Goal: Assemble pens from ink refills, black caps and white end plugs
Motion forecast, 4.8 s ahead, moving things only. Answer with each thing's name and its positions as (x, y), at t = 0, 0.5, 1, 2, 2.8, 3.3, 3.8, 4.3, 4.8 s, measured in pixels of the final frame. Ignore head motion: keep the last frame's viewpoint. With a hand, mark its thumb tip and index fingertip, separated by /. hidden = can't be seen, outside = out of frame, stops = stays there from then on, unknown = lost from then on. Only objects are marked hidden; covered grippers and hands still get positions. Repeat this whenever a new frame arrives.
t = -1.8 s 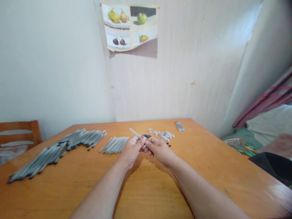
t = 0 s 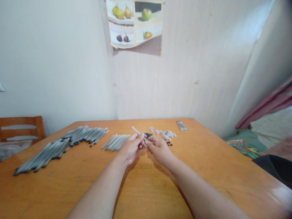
translucent pen barrel: (140, 134) (129, 133) (133, 136) (137, 138) (137, 138) (138, 138) (142, 140) (143, 141) (144, 144)
black ink refill: hidden hidden hidden hidden (155, 138) (160, 132) (163, 128) (161, 130) (159, 134)
left hand: (143, 134)/(145, 136) (132, 130)/(132, 135) (138, 138)/(136, 142) (139, 142)/(139, 145) (140, 140)/(139, 144) (141, 141)/(140, 144) (142, 146)/(146, 146) (144, 148)/(147, 148) (146, 150)/(149, 151)
right hand: (145, 142)/(146, 145) (156, 139)/(156, 144) (154, 146)/(153, 146) (151, 146)/(152, 146) (156, 140)/(156, 142) (164, 131)/(164, 133) (174, 125)/(175, 129) (173, 126)/(174, 130) (170, 128)/(172, 131)

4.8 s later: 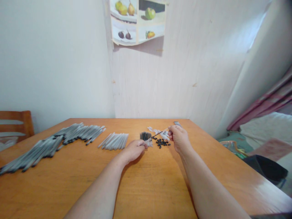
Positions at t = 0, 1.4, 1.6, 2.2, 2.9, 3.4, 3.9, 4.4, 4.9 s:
small black cap: hidden hidden hidden hidden hidden hidden (160, 139) (157, 134) (156, 135)
left hand: (145, 149)/(147, 150) (149, 143)/(151, 146) (148, 142)/(151, 145) (148, 141)/(150, 144) (148, 141)/(150, 144) (148, 142)/(150, 144) (149, 142)/(150, 145) stops
right hand: (169, 128)/(171, 131) (156, 136)/(153, 137) (156, 136)/(152, 136) (162, 133)/(159, 131) (161, 145)/(163, 147) (162, 149)/(163, 149) (162, 143)/(161, 143) (158, 135)/(157, 133) (156, 136)/(155, 134)

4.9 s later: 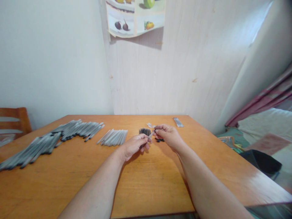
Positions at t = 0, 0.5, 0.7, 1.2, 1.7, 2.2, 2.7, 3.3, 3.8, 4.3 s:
right hand: (155, 132)/(154, 130) (155, 132)/(154, 130) (155, 132)/(154, 130) (155, 133)/(153, 131) (155, 130)/(154, 132) (155, 131)/(156, 135) (155, 131)/(160, 139) (157, 127)/(157, 134) (155, 131)/(159, 139) (157, 127)/(157, 135)

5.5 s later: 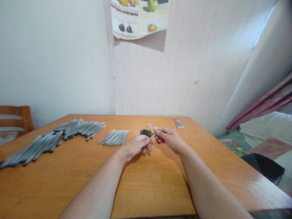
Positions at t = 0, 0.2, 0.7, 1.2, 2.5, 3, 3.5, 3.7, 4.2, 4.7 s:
translucent pen barrel: (147, 142) (147, 144) (149, 141) (149, 141) (149, 140) (144, 135) (139, 131) stops
small black cap: (156, 133) (156, 133) (158, 131) (157, 132) (157, 131) (147, 121) (139, 118) stops
left hand: (152, 140)/(152, 145) (153, 142)/(152, 145) (151, 139)/(153, 145) (152, 141)/(152, 145) (153, 142)/(151, 146) (146, 134)/(147, 136) (140, 131)/(143, 131) stops
right hand: (156, 132)/(157, 137) (156, 131)/(158, 137) (158, 129)/(159, 134) (157, 130)/(160, 134) (156, 130)/(158, 135) (162, 127)/(161, 130) (163, 128)/(163, 131) (164, 128)/(163, 131) (174, 126)/(174, 128) (175, 133)/(173, 128)

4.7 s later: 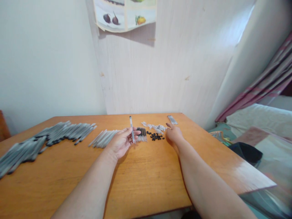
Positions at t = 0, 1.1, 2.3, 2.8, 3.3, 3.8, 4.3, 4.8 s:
translucent pen barrel: (132, 130) (132, 130) (129, 129) stops
small black cap: (130, 117) (130, 117) (126, 115) (127, 115) (127, 115) (123, 114) (117, 117) (116, 119)
white end plug: hidden hidden hidden hidden hidden (154, 127) (144, 135) (139, 137)
left hand: (133, 130)/(135, 130) (133, 129)/(135, 129) (130, 128)/(132, 128) (130, 128)/(132, 128) (130, 127)/(132, 128) (129, 126)/(130, 127) stops
right hand: (169, 130)/(167, 125) (170, 131)/(168, 132) (169, 132)/(167, 131) (170, 133)/(172, 132) (173, 133)/(173, 134) (154, 126)/(154, 129) (144, 136)/(145, 138) (140, 141)/(140, 141)

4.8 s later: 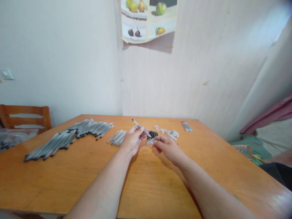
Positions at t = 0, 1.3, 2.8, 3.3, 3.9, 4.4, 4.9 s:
right hand: (154, 143)/(153, 144) (154, 140)/(154, 141) (155, 138)/(155, 140) (154, 138)/(154, 140) (153, 139)/(153, 139) (154, 137)/(153, 140) (157, 135)/(154, 142)

